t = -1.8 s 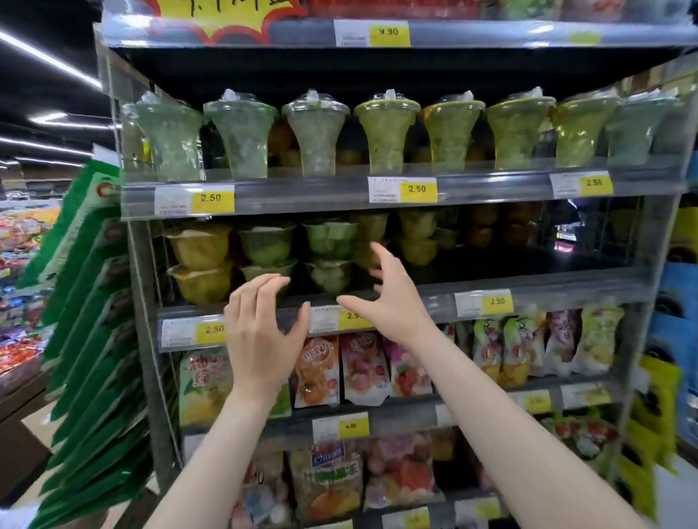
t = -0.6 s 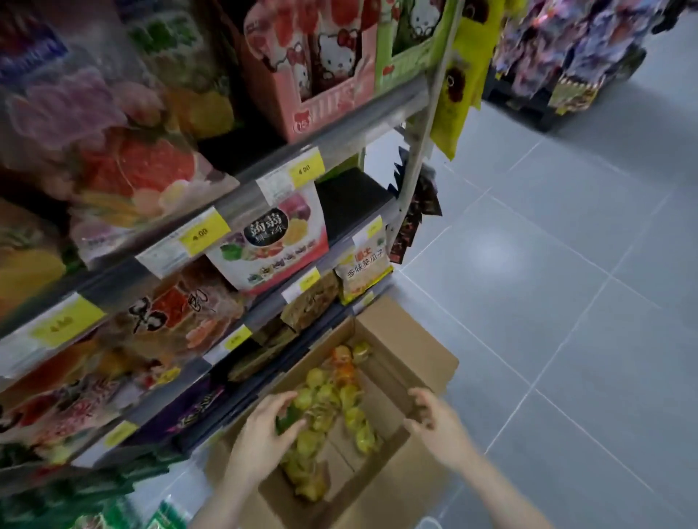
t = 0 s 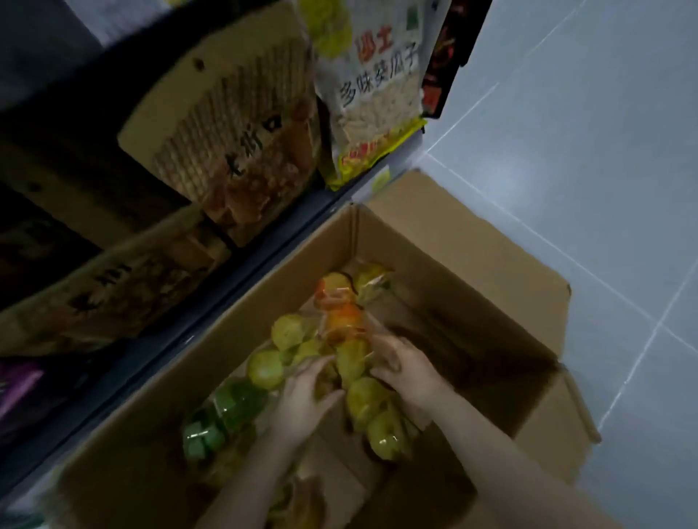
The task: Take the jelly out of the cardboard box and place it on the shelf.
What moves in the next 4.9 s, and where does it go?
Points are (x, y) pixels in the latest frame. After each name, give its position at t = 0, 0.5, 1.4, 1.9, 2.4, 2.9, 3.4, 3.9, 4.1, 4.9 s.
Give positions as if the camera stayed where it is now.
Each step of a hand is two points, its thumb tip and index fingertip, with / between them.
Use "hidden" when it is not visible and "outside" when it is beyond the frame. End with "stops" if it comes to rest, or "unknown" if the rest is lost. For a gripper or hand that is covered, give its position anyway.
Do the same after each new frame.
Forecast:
yellow jelly cup: (368, 400) (368, 400) (337, 347) hidden hidden hidden hidden hidden hidden hidden
yellow jelly cup: (353, 358) (364, 375) (596, 263) hidden hidden hidden hidden hidden hidden hidden
left hand: (344, 391)/(336, 356) (347, 355)/(357, 338) (332, 338)/(328, 300) unknown
right hand: (372, 364)/(369, 331) (374, 361)/(388, 359) (467, 287)/(487, 276) unknown

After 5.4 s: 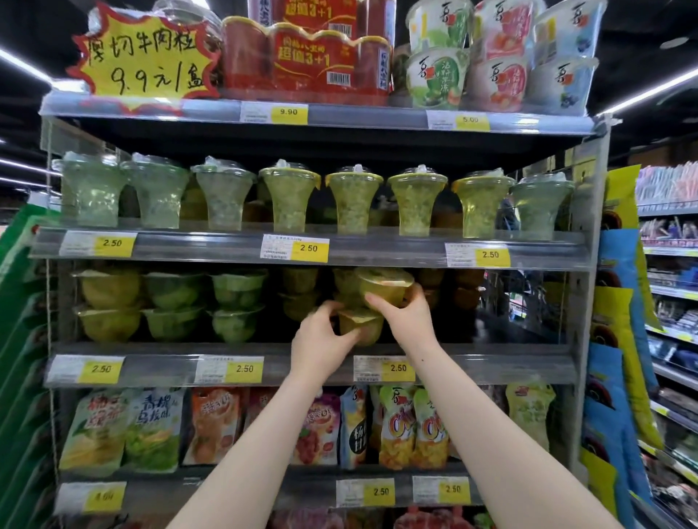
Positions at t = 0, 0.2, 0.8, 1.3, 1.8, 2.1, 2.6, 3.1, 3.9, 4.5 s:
yellow jelly cup: (361, 325) (358, 328) (363, 329) (305, 325) (291, 324) stops
yellow jelly cup: (383, 288) (369, 291) (372, 295) (311, 290) (297, 289) stops
left hand: (363, 324)/(344, 302) (361, 323)/(343, 302) (300, 330)/(281, 302) (236, 332)/(227, 312) (237, 331)/(226, 308) (253, 377)/(239, 349) outside outside outside outside
right hand: (364, 294)/(388, 279) (348, 294)/(383, 279) (350, 323)/(379, 288) (288, 317)/(325, 285) (268, 317)/(311, 284) (304, 366)/(337, 317) outside outside outside outside

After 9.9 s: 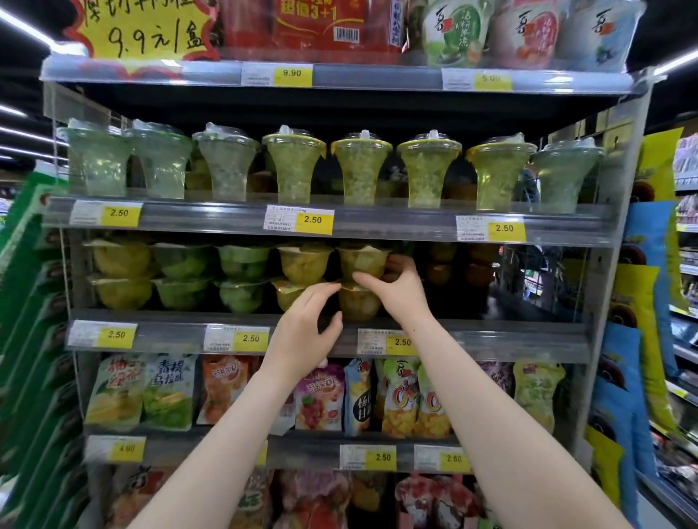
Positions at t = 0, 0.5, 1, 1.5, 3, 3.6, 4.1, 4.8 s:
green jelly cup: hidden hidden outside outside outside outside outside (421, 362)
green jelly cup: hidden hidden outside outside outside outside outside (512, 367)
left hand: (339, 312)/(340, 282) (323, 483)/(327, 459) outside outside outside outside outside (435, 385)/(427, 316)
right hand: (354, 271)/(386, 254) (383, 445)/(392, 409) outside outside outside outside outside (510, 377)/(530, 334)

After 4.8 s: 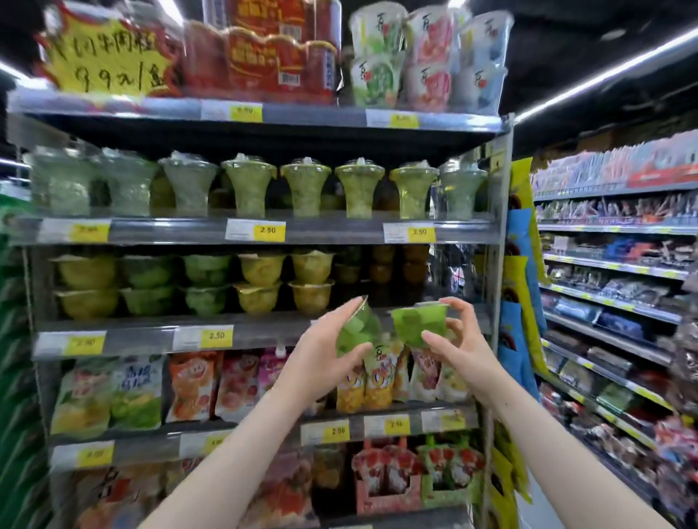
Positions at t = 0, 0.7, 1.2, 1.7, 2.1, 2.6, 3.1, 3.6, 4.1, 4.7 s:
green jelly cup: (358, 328) (391, 282) (397, 287) (401, 288) (401, 288) (401, 288) (401, 288) (398, 288) (370, 283) (368, 278)
green jelly cup: (420, 324) (447, 289) (445, 287) (447, 289) (424, 273) (399, 262) (402, 261) (401, 261) (372, 257) (368, 254)
left hand: (369, 344)/(361, 294) (402, 293)/(386, 265) (390, 287)/(389, 273) (401, 283)/(394, 264) (390, 276)/(388, 256) (386, 297)/(388, 274) (355, 300)/(355, 278) (317, 308)/(314, 280) stops
right hand: (421, 333)/(434, 301) (446, 299)/(457, 272) (442, 297)/(455, 270) (444, 299)/(457, 274) (423, 291)/(434, 256) (396, 271)/(416, 246) (411, 275)/(424, 251) (402, 293)/(395, 270) (373, 282)/(363, 267) (369, 283)/(357, 266)

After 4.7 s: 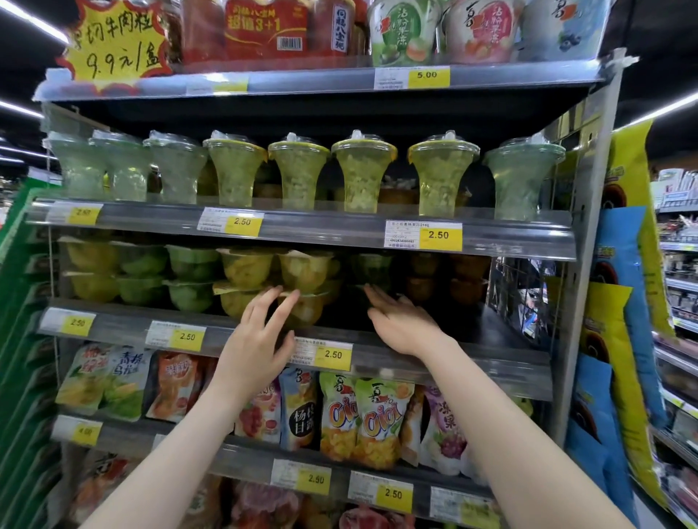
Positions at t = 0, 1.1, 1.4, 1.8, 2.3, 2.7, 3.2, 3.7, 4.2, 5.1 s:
orange jelly cup: hidden hidden outside outside outside outside outside outside outside (341, 527)
left hand: (294, 330)/(296, 291) (282, 396)/(284, 375) outside/(260, 510) outside outside outside outside outside outside (336, 499)/(342, 472)
right hand: (371, 305)/(363, 281) (349, 388)/(343, 360) outside outside outside outside outside outside outside outside/(447, 527)

